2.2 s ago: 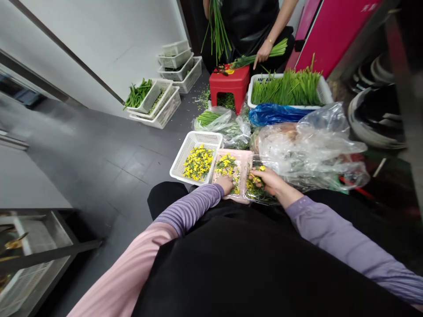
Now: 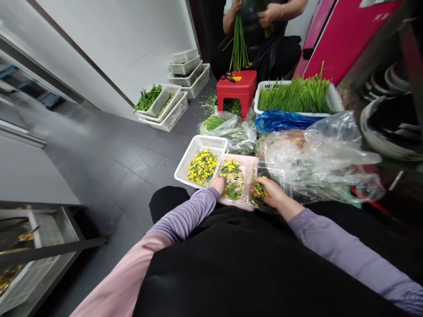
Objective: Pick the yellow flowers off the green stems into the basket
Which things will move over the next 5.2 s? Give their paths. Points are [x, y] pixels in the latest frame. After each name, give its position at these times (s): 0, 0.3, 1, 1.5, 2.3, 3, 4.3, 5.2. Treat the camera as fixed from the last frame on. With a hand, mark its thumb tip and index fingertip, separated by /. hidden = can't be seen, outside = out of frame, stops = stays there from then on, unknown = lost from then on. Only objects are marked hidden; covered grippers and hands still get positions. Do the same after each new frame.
bunch of yellow flowers on green stems: [259, 188] [259, 186] [249, 193] [257, 185] [248, 187] [249, 181] [248, 188] [258, 186]
left hand: [227, 183]/[227, 183] [229, 182]/[228, 182] [238, 195]/[240, 196] [229, 180]/[227, 180] [235, 188]/[235, 187] [236, 183]/[235, 186] [230, 184]/[232, 181] [233, 183]/[232, 181]
right hand: [252, 181]/[253, 183] [251, 181]/[251, 181] [241, 189]/[243, 190] [250, 178]/[252, 179] [240, 183]/[242, 183] [242, 178]/[242, 178] [240, 184]/[241, 185] [252, 178]/[254, 179]

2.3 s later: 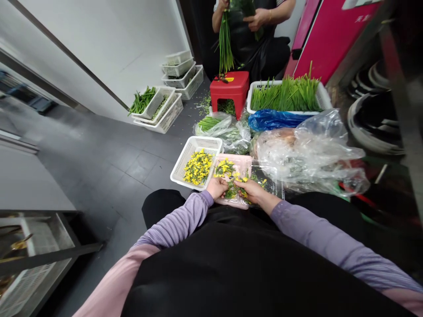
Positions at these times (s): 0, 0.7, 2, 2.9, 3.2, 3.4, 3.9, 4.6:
bunch of yellow flowers on green stems: [241, 186] [242, 180] [241, 186] [250, 185] [251, 180] [249, 180] [238, 183] [242, 184]
left hand: [229, 187]/[229, 187] [230, 182]/[229, 185] [224, 183]/[226, 181] [228, 182]/[226, 180] [229, 175]/[231, 173] [229, 175]/[228, 175] [231, 184]/[229, 183] [228, 179]/[228, 177]
right hand: [233, 182]/[236, 182] [234, 177]/[235, 177] [234, 183]/[235, 184] [245, 177]/[246, 178] [245, 175]/[245, 174] [240, 177]/[242, 176] [232, 186]/[231, 185] [234, 187]/[235, 186]

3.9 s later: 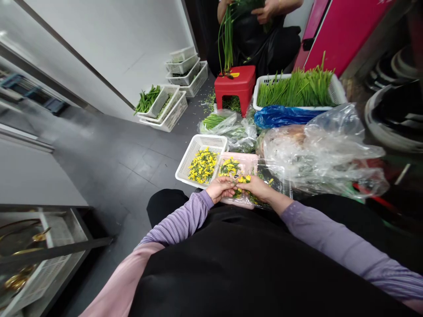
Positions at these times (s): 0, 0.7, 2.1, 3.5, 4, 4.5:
left hand: [236, 184]/[234, 183] [233, 178]/[232, 176] [232, 172]/[232, 174] [237, 180]/[235, 184] [239, 176]/[241, 175] [233, 177]/[234, 180]
right hand: [237, 185]/[236, 185] [240, 187]/[240, 186] [236, 178]/[237, 175] [245, 186]/[241, 186] [244, 188]/[242, 187] [242, 181]/[241, 181]

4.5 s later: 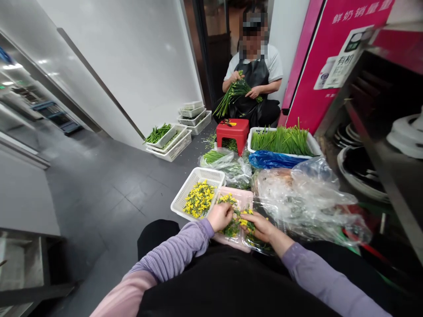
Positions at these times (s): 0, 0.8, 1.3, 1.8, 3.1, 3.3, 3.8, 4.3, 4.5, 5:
bunch of yellow flowers on green stems: [247, 220] [252, 221] [253, 218] [240, 219] [243, 220] [246, 217] [246, 223] [241, 218] [244, 219] [253, 214]
left hand: [231, 212]/[232, 215] [231, 206]/[230, 202] [232, 203]/[231, 204] [233, 207]/[235, 208] [242, 222]/[239, 220] [243, 219]/[238, 218] [239, 219]/[237, 222] [236, 209]/[240, 213] [239, 213]/[237, 216] [233, 211]/[229, 217]
right hand: [240, 216]/[239, 216] [248, 216]/[245, 212] [246, 212]/[247, 211] [233, 218]/[231, 213] [236, 219]/[236, 215] [238, 213]/[238, 211] [238, 214]/[238, 214] [236, 220]/[234, 213] [238, 220]/[238, 216] [246, 211]/[244, 208]

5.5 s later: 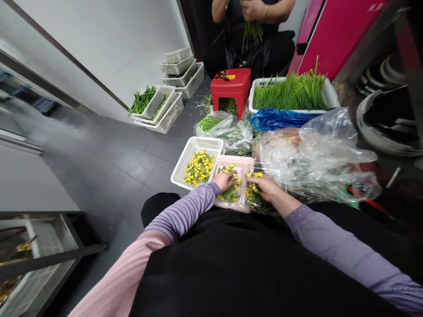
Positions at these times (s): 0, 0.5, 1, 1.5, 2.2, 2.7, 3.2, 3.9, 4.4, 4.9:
bunch of yellow flowers on green stems: [254, 182] [243, 188] [251, 185] [243, 186] [250, 185] [251, 185] [240, 187] [245, 183] [245, 184] [248, 183]
left hand: [234, 183]/[233, 182] [233, 188]/[234, 189] [228, 184]/[224, 183] [236, 189]/[235, 188] [222, 181]/[220, 178] [224, 180]/[223, 180] [236, 183]/[231, 186] [228, 189]/[223, 189] [232, 186]/[231, 187] [235, 183]/[234, 191]
right hand: [244, 180]/[245, 176] [235, 184]/[234, 180] [244, 179]/[246, 177] [235, 184]/[236, 179] [243, 181]/[244, 180] [242, 180]/[244, 179] [233, 181]/[233, 180] [240, 178]/[237, 176] stops

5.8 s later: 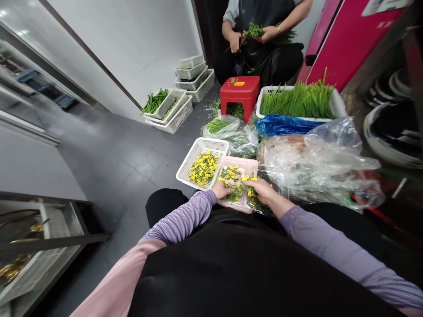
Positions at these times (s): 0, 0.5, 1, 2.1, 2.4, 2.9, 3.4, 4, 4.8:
left hand: [235, 191]/[233, 189] [240, 190]/[242, 189] [234, 189]/[232, 189] [237, 188]/[236, 191] [235, 178]/[237, 178] [235, 188]/[238, 188] [240, 189]/[245, 186] [238, 178]/[237, 174] [234, 179]/[234, 175]
right hand: [242, 184]/[243, 179] [242, 184]/[241, 180] [247, 180]/[248, 179] [245, 184]/[247, 183] [249, 181]/[251, 181] [239, 187]/[239, 186] [245, 188]/[246, 189] [247, 183]/[249, 182] [248, 181]/[249, 179]

